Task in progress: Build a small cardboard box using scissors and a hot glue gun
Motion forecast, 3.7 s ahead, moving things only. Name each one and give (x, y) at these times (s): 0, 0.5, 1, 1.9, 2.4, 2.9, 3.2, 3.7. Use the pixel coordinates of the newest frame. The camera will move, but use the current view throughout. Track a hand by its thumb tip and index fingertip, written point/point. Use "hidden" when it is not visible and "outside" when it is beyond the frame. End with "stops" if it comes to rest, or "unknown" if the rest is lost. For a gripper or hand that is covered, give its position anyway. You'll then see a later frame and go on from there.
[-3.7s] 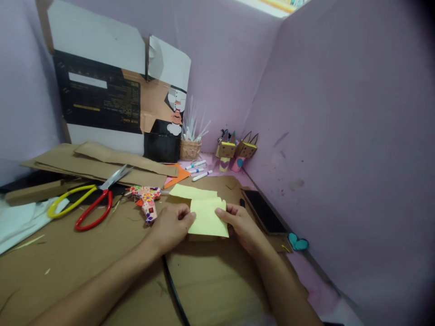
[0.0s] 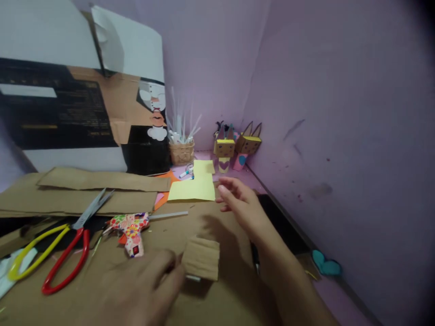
yellow paper sheet: (196, 186) (196, 186) (196, 186) (197, 189) (200, 189) (191, 188) (153, 181) (164, 234)
small cardboard box: (201, 259) (201, 259) (194, 247) hidden hidden (194, 244) (190, 244) (183, 256)
right hand: (218, 187)/(217, 181) (222, 201)/(218, 190) (204, 274)/(197, 224) (198, 167)/(200, 162) (196, 166)/(197, 162) (197, 152)/(201, 152) (190, 165)/(191, 170) (199, 255)/(179, 256)

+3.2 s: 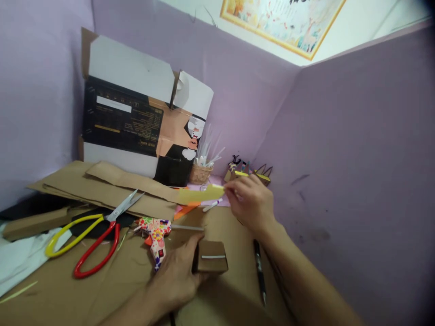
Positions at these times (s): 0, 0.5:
yellow paper sheet: (200, 194) (206, 238)
small cardboard box: (211, 257) (205, 267)
left hand: (205, 274)/(206, 236) (207, 276)/(209, 247)
right hand: (228, 188)/(225, 192) (226, 266)/(210, 263)

